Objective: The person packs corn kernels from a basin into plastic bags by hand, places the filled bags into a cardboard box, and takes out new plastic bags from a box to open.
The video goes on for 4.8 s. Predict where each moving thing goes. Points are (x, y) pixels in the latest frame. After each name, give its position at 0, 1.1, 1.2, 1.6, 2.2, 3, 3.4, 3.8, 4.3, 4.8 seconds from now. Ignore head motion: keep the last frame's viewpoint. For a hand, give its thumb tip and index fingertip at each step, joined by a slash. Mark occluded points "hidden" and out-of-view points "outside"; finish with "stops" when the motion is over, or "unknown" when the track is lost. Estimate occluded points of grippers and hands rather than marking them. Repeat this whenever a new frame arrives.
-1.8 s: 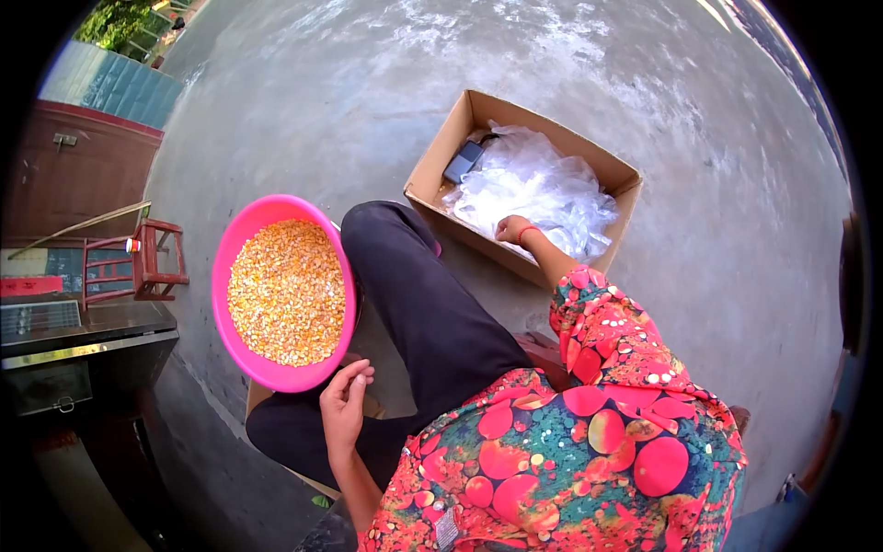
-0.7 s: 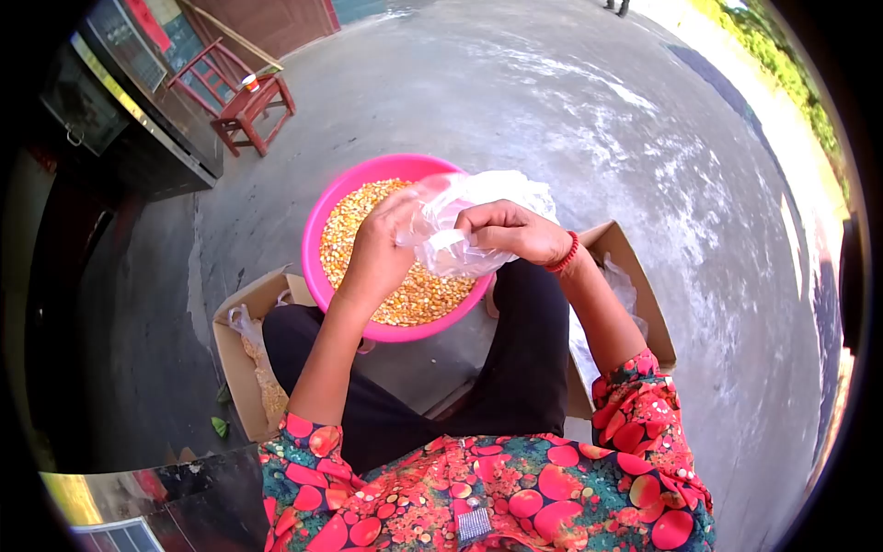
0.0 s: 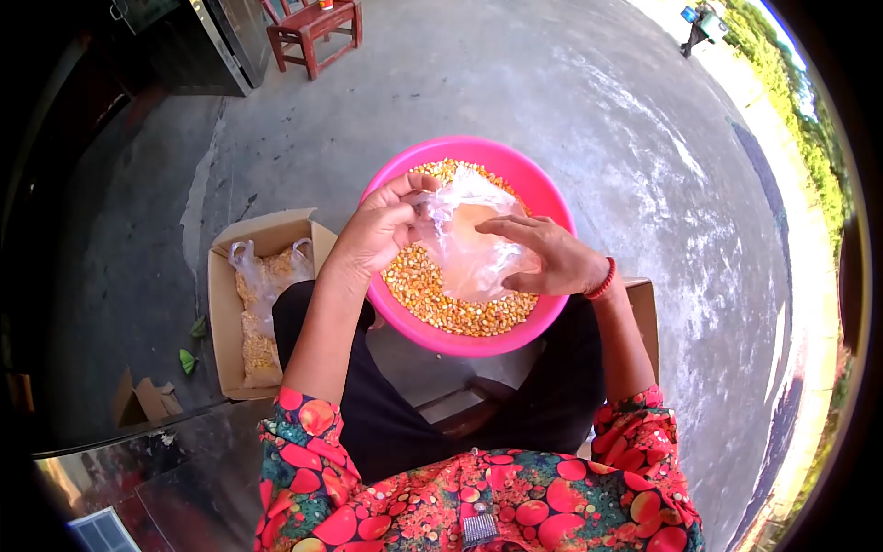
clear plastic bag: (472, 241) (465, 263) (445, 273) (473, 280) (458, 282) (497, 326) (463, 292) (465, 289) (457, 267) (476, 310)
handful of yellow corn kernels: hidden hidden hidden hidden hidden hidden (468, 240) (502, 198) (461, 260) (452, 255)
left hand: (417, 216)/(431, 182) (442, 232)/(443, 213) (427, 230)/(428, 210) (458, 265)/(457, 254) (419, 240)/(433, 230) (481, 309)/(485, 310) (440, 262)/(445, 258) (441, 246)/(438, 250) (432, 224)/(439, 223) (470, 281)/(451, 296)
right hand: (510, 274)/(484, 237) (455, 289)/(447, 271) (456, 297)/(453, 285) (502, 266)/(472, 248) (486, 333)/(483, 327) (478, 199)/(476, 179) (457, 246)/(461, 246) (502, 172)/(489, 185) (481, 285)/(466, 261) (485, 268)/(474, 268)

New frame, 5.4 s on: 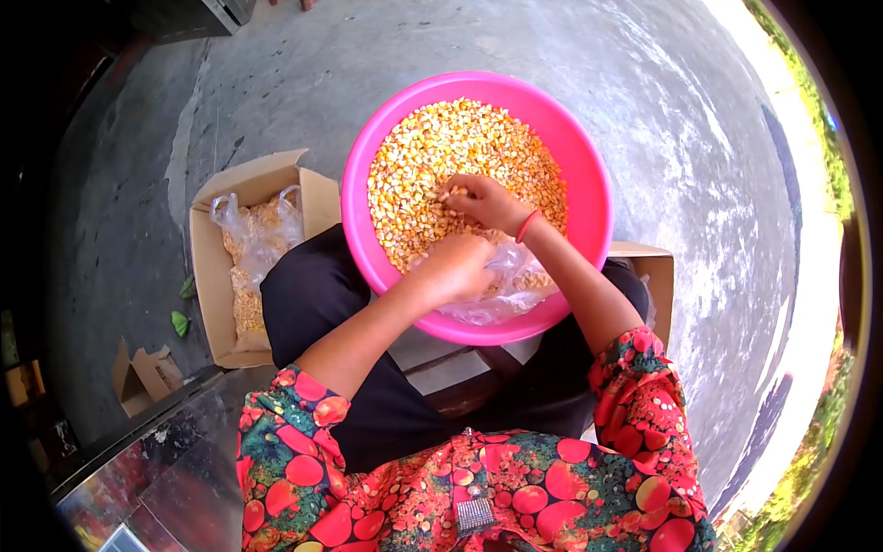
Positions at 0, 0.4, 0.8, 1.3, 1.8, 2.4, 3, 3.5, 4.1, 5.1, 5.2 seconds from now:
clear plastic bag: (499, 283) (497, 255) (485, 235) (510, 273) (501, 278) (484, 246) (487, 249) (493, 245) (493, 250) stops
handful of yellow corn kernels: (455, 200) (523, 153) (483, 228) (486, 207) (488, 190) (485, 236) (509, 175) (528, 156) hidden (515, 162) (510, 193)
left hand: (498, 274)/(484, 265) (485, 204)/(482, 207) (467, 177)/(474, 184) (512, 256)/(503, 262) (499, 253)/(492, 257) (466, 177)/(466, 193) (480, 207)/(486, 205) (484, 202)/(488, 202) (489, 202)/(492, 213) (479, 199)/(485, 205) (468, 198)/(479, 199)
right hand: (449, 207)/(442, 194) (524, 125)/(508, 137) (499, 244)/(487, 234) (555, 147)/(545, 147) (478, 188)/(478, 189) (494, 226)/(479, 229) (509, 188)/(501, 172) (535, 138)/(518, 138) (534, 165)/(521, 177) (526, 135)/(504, 145) (515, 166)/(495, 180)

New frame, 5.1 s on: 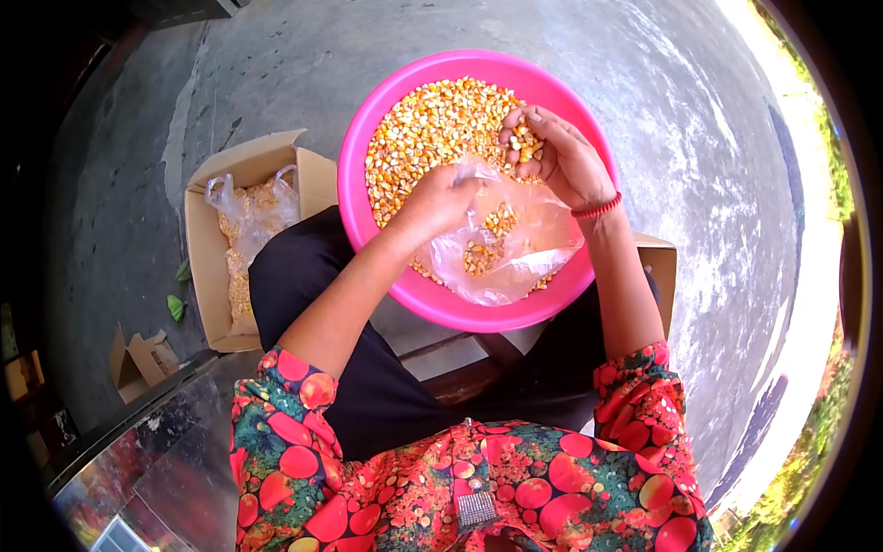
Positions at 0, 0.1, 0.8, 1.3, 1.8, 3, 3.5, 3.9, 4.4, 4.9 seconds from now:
clear plastic bag: (499, 237) (500, 239) (500, 261) (494, 255) (491, 231) (494, 241) (495, 233) (495, 267) (501, 246) (493, 231)
handful of yellow corn kernels: (523, 142) (518, 173) (500, 161) (491, 155) (484, 229) (503, 137) (489, 162) (482, 177) (504, 136) hidden
left hand: (484, 180)/(489, 186) (472, 178)/(483, 180) (511, 239)/(517, 230) (496, 226)/(503, 223) (469, 163)/(481, 172) (485, 190)/(492, 194) (481, 178)/(488, 190) (508, 248)/(507, 250) (489, 199)/(494, 202) (477, 170)/(486, 178)
right hand: (535, 115)/(512, 124) (524, 145)/(503, 159) (504, 162)/(503, 153) (496, 129)/(476, 139) (491, 219)/(475, 218) (517, 113)/(495, 121) (532, 148)/(520, 160) (471, 177)/(480, 173) (513, 112)/(489, 118) (528, 154)/(511, 165)

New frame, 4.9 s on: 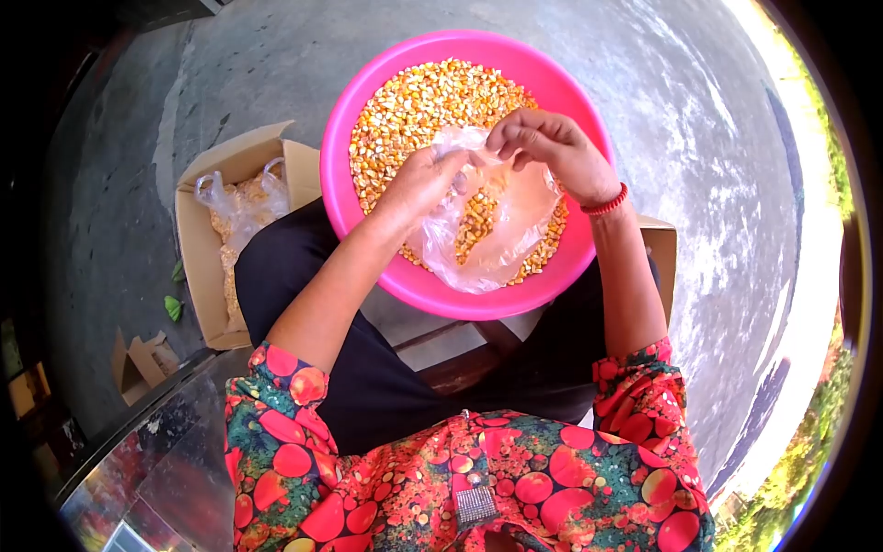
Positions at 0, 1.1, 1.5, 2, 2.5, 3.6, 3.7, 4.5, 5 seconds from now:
clear plastic bag: (483, 214) (467, 207) (457, 199) (472, 203) (483, 248) (474, 207) (484, 216) (488, 233) (480, 210)
handful of yellow corn kernels: hidden (492, 138) (485, 145) (479, 151) (474, 156) hidden hidden (480, 125) (472, 192)
left hand: (464, 151)/(474, 159) (443, 149)/(429, 166) (437, 130)/(443, 150) (455, 166)/(448, 164) (496, 240)/(508, 236) (473, 155)/(474, 151) (498, 181)/(499, 171) (484, 190)/(488, 194) (454, 145)/(468, 146)
right hand: (514, 131)/(497, 143) (496, 115)/(471, 121) (438, 196)/(439, 183) (516, 141)/(503, 147) (462, 145)/(464, 148) (511, 193)/(497, 196) (529, 132)/(515, 139) (484, 96)/(460, 110) (492, 148)/(470, 168)

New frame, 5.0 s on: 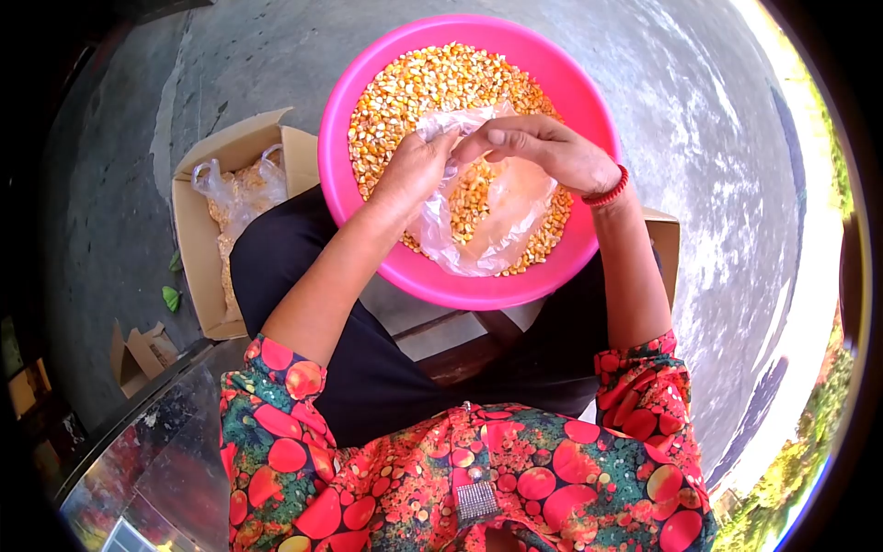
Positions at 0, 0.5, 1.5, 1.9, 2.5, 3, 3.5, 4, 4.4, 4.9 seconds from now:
clear plastic bag: (483, 196) (487, 235) (477, 194) (494, 205) (481, 222) (472, 188) (488, 220) (480, 222) (468, 192) (489, 204)
handful of yellow corn kernels: (476, 177) (496, 136) (471, 175) (476, 145) (481, 114) (481, 157) (481, 130) (481, 111) (492, 145) (483, 134)
left hand: (457, 129)/(471, 131) (510, 207)/(509, 212) (454, 127)/(464, 131) (491, 168)/(495, 174) (492, 172)/(496, 175) (441, 116)/(456, 121) (496, 175)/(503, 176) (497, 183)/(503, 185) (442, 120)/(455, 125) (493, 164)/(503, 165)
right hand: (496, 132)/(474, 153) (484, 116)/(483, 123) (480, 146)/(461, 157) (527, 96)/(518, 96) (489, 90)/(467, 90) (499, 117)/(471, 133) (505, 111)/(499, 110) (484, 85)/(463, 94) (490, 123)/(465, 134) (530, 99)/(523, 105)

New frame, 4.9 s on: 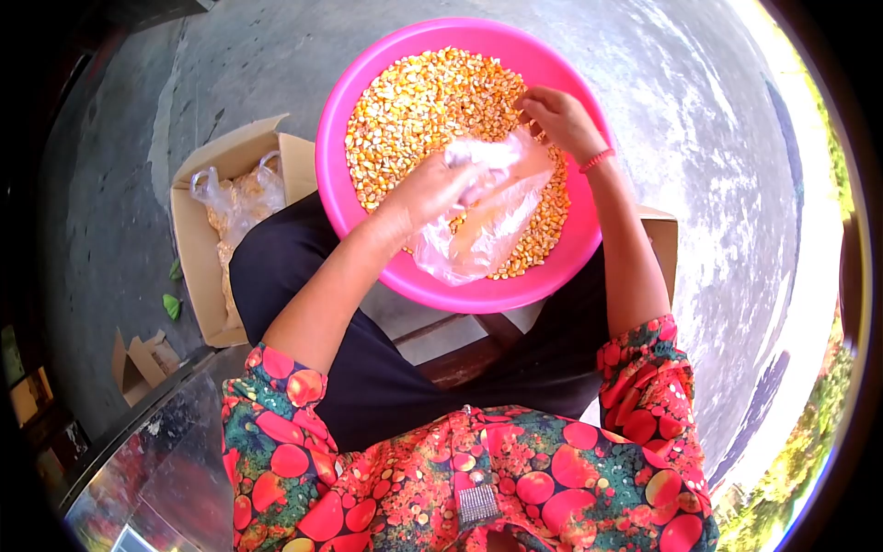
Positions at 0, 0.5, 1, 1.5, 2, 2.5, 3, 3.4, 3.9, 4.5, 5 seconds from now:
clear plastic bag: (486, 207) (481, 227) (466, 189) (457, 167) (525, 116) (522, 129) (502, 142) (547, 103) (523, 119) (562, 121) (551, 125)
handful of yellow corn kernels: (478, 137) (473, 130) (475, 167) hidden hidden hidden hidden hidden hidden hidden (459, 233)
left hand: (488, 167)/(499, 168) (499, 190)/(502, 192) (436, 118)/(453, 116) (398, 86)/(412, 85) (461, 35)/(494, 33) (506, 130)/(494, 83) (454, 150)/(449, 121) (470, 90)/(476, 68) (482, 84)/(483, 90) (517, 90)/(520, 100) (487, 68)/(497, 79)
right hand: (524, 101)/(517, 107) (472, 101)/(457, 109) (471, 144)/(457, 151) (514, 214)/(498, 209) (594, 190)/(578, 185) (546, 142)/(548, 99) (547, 100)/(549, 99) (620, 88)/(609, 84) (527, 175)/(528, 168) (436, 190)/(431, 183) (439, 223)/(438, 240)

